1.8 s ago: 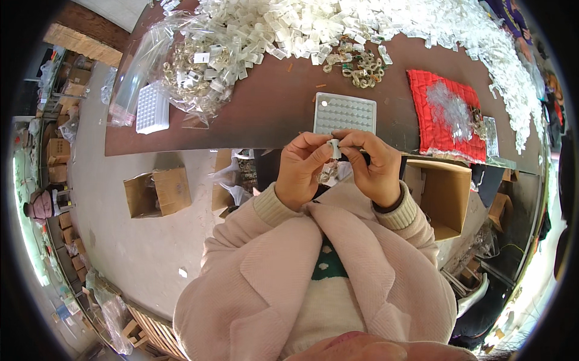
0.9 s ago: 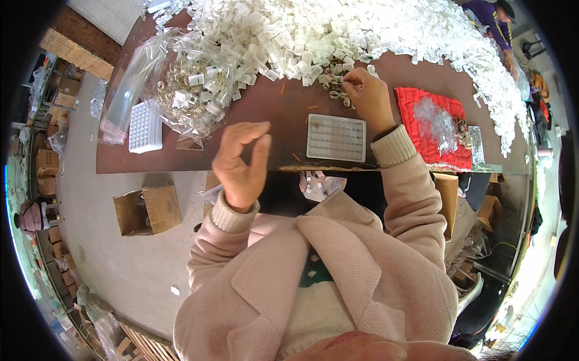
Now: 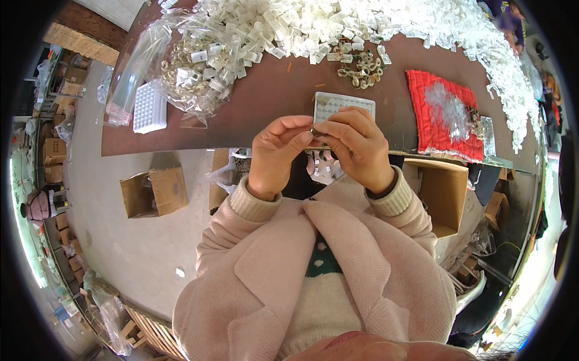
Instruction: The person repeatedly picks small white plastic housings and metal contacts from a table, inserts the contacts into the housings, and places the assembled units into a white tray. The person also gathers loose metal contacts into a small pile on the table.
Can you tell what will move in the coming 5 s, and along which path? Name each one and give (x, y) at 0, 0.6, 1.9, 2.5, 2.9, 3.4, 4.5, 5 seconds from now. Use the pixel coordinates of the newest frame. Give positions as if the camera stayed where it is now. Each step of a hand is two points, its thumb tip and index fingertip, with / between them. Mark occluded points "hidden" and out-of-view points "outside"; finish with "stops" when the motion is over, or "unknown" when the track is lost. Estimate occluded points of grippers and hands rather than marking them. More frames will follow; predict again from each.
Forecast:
white hinged plastic housing: hidden hidden (319, 123) (312, 121) (309, 117) (307, 118) (300, 118) (299, 119)
metal keychain clasp with contact: (314, 133) (335, 121) (343, 139) (324, 138) (320, 136) (335, 140) (329, 142) (330, 144)
left hand: (305, 133)/(309, 119) (323, 116)/(326, 105) (322, 139)/(316, 128) (315, 143)/(307, 131) (311, 140)/(306, 129) (311, 139)/(302, 127) (304, 138)/(291, 128) (304, 139)/(291, 129)
right hand: (325, 139)/(322, 124) (346, 130)/(348, 117) (340, 139)/(341, 129) (335, 142)/(332, 130) (328, 147)/(327, 132) (322, 142)/(330, 130) (319, 141)/(331, 125) (314, 142)/(324, 124)

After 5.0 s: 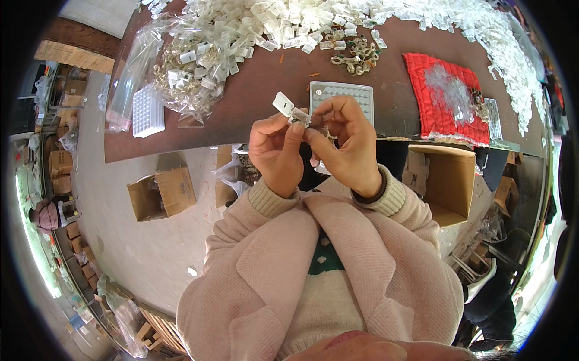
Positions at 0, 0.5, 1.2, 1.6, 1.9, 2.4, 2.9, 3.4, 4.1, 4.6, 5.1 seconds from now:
white hinged plastic housing: (291, 110) (292, 112) (285, 110) (287, 115) (291, 114) (293, 110) (300, 110) (306, 110) (291, 108) (297, 112) (315, 122)
metal keychain clasp with contact: (326, 134) (319, 131) (308, 134) (304, 145) (303, 147) (303, 143) (308, 148) (311, 149) (302, 142) (302, 150) (317, 157)
small silver button battery: (318, 92) (318, 92) (318, 92) (318, 92) (317, 90) (315, 93) (305, 113) hidden hidden hidden hidden
left hand: (298, 130)/(283, 120) (296, 133)/(281, 122) (284, 128)/(278, 121) (285, 127)/(282, 120) (283, 125)/(283, 119) (283, 122)/(285, 115) (291, 124)/(293, 115) (295, 124)/(297, 116) (283, 119)/(284, 113) (285, 126)/(290, 118) (297, 129)/(305, 123)
right hand: (309, 132)/(318, 113) (311, 134)/(318, 112) (307, 133)/(308, 116) (339, 120)/(335, 108) (326, 95)/(321, 85) (322, 98)/(320, 91) (318, 121)/(313, 111) (314, 123)/(312, 115) (315, 104)/(312, 96) (309, 132)/(303, 119) (318, 117)/(313, 110)

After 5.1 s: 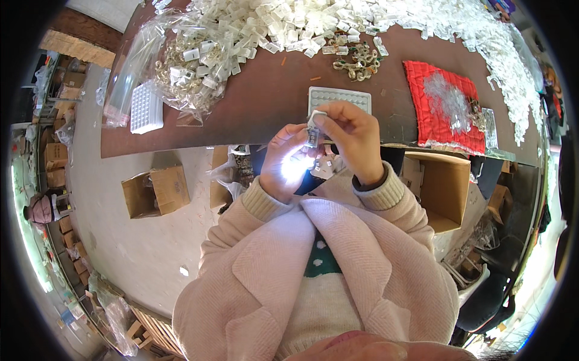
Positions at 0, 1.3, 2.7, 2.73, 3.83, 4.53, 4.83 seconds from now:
white hinged plastic housing: (315, 126) (324, 137) (324, 143) (323, 143) hidden hidden hidden
metal keychain clasp with contact: (316, 161) hidden (326, 171) (326, 170) hidden hidden hidden
left hand: (297, 132)/(305, 127) (311, 128)/(321, 132) (311, 140)/(316, 131) (311, 142)/(314, 132) (191, 74)/(182, 67) (266, 132)/(265, 122) (275, 137)/(275, 129)
right hand: (318, 122)/(314, 113) (419, 125)/(421, 118) (362, 131)/(359, 123) (352, 132)/(350, 125) (343, 136)/(341, 125) (376, 34)/(376, 29) (373, 31)/(374, 26)

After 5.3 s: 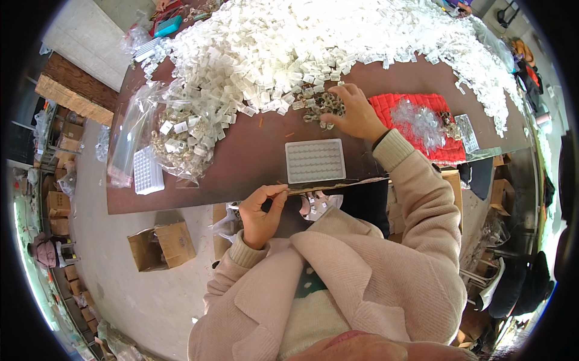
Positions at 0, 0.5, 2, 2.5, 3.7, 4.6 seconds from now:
white gridded plastic tray: (315, 161) (315, 161) (315, 161) (315, 161) (306, 157) (274, 143)
bunch of metal keychain clasps: (325, 107) (333, 111) (348, 119) stops
small tangle of metal clasps: hidden hidden hidden hidden (377, 134) (379, 148)
left hand: (283, 193)/(284, 186) (277, 198)/(277, 191) (307, 120)/(296, 110) (296, 119)/(292, 115) (324, 176)/(327, 140) (274, 150)/(270, 133)
right hand: (325, 114)/(331, 88) (337, 115)/(338, 105) (319, 90)/(314, 87) (332, 91)/(334, 85) (371, 131)/(378, 124) (325, 166)/(326, 143)

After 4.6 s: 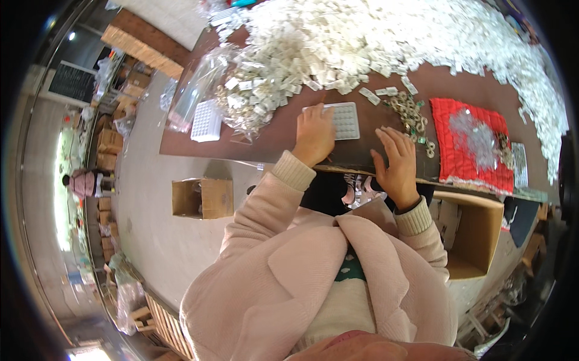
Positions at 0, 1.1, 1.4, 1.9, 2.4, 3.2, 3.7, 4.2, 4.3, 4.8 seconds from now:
white gridded plastic tray: (333, 121) (335, 139) (330, 139) stops
small tangle of metal clasps: (430, 148) (430, 148) (425, 151) (424, 154) (421, 162) (412, 156) (412, 162) (412, 163) (410, 160) (408, 164)
left hand: (331, 127)/(331, 110) (320, 142)/(323, 130) (380, 163)/(383, 158) (412, 162)/(415, 156) (413, 158)/(415, 156) (405, 161)/(410, 144) (400, 161)/(407, 155) (400, 167)/(409, 162) (400, 163)/(407, 155) (394, 162)/(398, 154)
right hand: (375, 153)/(380, 130) (394, 162)/(391, 155) (426, 162)/(429, 153) (416, 170)/(426, 155) (415, 168)/(422, 154) (421, 165)/(423, 155) (413, 170)/(415, 160) (420, 165)/(427, 157) (421, 163)/(426, 156) (405, 171)/(411, 161)

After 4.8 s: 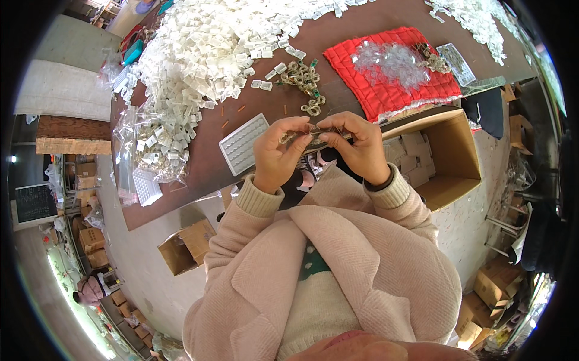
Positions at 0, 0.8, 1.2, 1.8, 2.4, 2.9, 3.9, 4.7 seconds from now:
small tangle of metal clasps: (314, 133) (311, 136) (307, 133) (294, 127) (280, 116) (267, 117) stops
metal keychain clasp with contact: hidden hidden hidden (315, 105) (323, 90) (311, 116) (316, 103) (307, 115)
left hand: (307, 136)/(306, 126) (304, 140)/(304, 131) (299, 134)/(302, 127) (289, 124)/(290, 121) (288, 113)/(281, 99) (306, 121)/(306, 117) (317, 111)/(316, 97) (303, 112)/(304, 102)
right hand: (323, 138)/(322, 125) (319, 140)/(318, 131) (323, 129)/(320, 123) (323, 96)/(326, 85) (329, 97)/(329, 83) (317, 122)/(314, 111) (322, 105)/(321, 99) (317, 116)/(314, 105)

